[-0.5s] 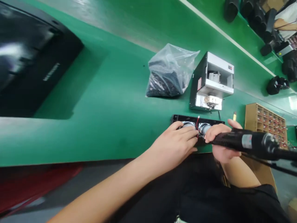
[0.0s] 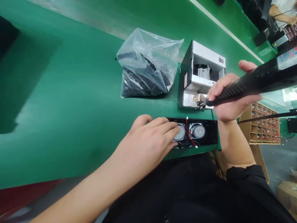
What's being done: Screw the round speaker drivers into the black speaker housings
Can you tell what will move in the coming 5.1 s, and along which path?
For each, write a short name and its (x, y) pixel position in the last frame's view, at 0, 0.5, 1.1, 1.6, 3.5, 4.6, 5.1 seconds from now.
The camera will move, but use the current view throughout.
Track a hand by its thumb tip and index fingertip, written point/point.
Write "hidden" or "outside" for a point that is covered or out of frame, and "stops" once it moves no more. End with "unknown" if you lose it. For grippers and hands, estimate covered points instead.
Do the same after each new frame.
black electric screwdriver: (258, 79) (252, 109) (242, 109) (238, 107) (223, 112) (250, 124) (252, 150)
left hand: (176, 136)/(180, 131) (175, 135)/(176, 135) (177, 134)/(182, 132) (178, 134)/(181, 132) (175, 134)/(176, 135) (175, 136)/(177, 135) (192, 142)/(189, 143)
right hand: (259, 99)/(238, 66) (286, 103)/(264, 80) (258, 123)/(236, 89) (244, 122)/(232, 89) (217, 128)/(187, 103) outside/(257, 100) outside/(291, 124)

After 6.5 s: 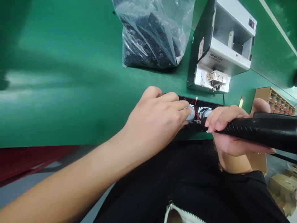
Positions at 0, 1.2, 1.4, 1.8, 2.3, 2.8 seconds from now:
black electric screwdriver: (258, 130) (280, 137) (283, 138) outside outside outside
black speaker housing with two drivers: (195, 114) (196, 113) (196, 114) (202, 116) stops
left hand: (184, 116)/(182, 119) (188, 117)/(188, 117) (184, 121)/(186, 100) (191, 132)/(179, 87) (190, 131)/(191, 112) (189, 130)/(189, 121)

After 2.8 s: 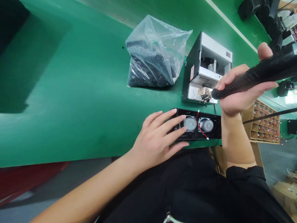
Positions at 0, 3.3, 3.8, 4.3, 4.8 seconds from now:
black electric screwdriver: (260, 73) hidden (255, 76) (255, 73) (262, 91)
left hand: (185, 139)/(185, 131) (184, 139)/(175, 103) stops

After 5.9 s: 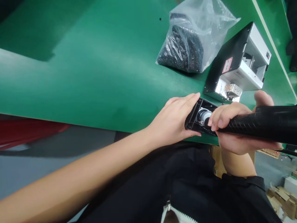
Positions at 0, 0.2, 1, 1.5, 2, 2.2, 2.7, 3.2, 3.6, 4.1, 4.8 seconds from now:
black electric screwdriver: (260, 124) (256, 124) (253, 125) (253, 164) (254, 163) (254, 158) (253, 161) (253, 164) (250, 159) (262, 149) (268, 139)
right hand: (278, 153)/(254, 102) (296, 157)/(251, 105) (288, 156)/(252, 99) (227, 166)/(259, 140) (252, 163)/(259, 140) (264, 184)/(266, 143) (264, 182)/(264, 141) (238, 151)/(208, 143) (230, 158)/(251, 131) (280, 192)/(274, 128) outside/(285, 120)

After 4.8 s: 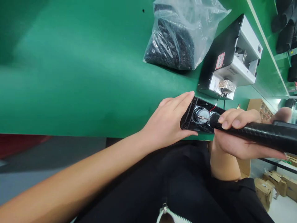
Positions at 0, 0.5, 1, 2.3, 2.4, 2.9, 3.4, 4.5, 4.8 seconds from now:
black electric screwdriver: hidden (289, 139) (283, 128) hidden (243, 145) (285, 138) outside (261, 109) (261, 109)
black speaker housing with two drivers: (207, 116) (211, 117) (208, 116) (209, 116) (209, 116) (209, 119) (209, 119) (203, 115) (205, 124)
left hand: (195, 133)/(195, 92) (187, 132)/(195, 134) (190, 129)/(195, 94) (190, 127)/(197, 97) (190, 128)/(197, 96) (194, 131)/(200, 112) (189, 44)/(204, 32) (183, 120)/(206, 96) (180, 122)/(208, 102)
right hand: (295, 172)/(278, 116) outside (268, 160)/(261, 113) (229, 153)/(233, 116) (264, 170)/(262, 122) outside/(296, 109) outside (228, 120)/(242, 114) (220, 134)/(232, 127)

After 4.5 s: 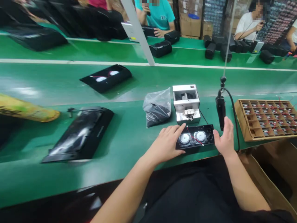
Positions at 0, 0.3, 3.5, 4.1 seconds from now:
black speaker housing with two drivers: (193, 138) (191, 143) (186, 66) (186, 66)
round speaker driver: hidden hidden (250, 111) (229, 131)
left hand: (181, 149)/(185, 123) (177, 151)/(179, 128) unknown
right hand: (214, 130)/(224, 117) (215, 145)/(221, 133) (240, 113)/(240, 110) (235, 124)/(235, 129)

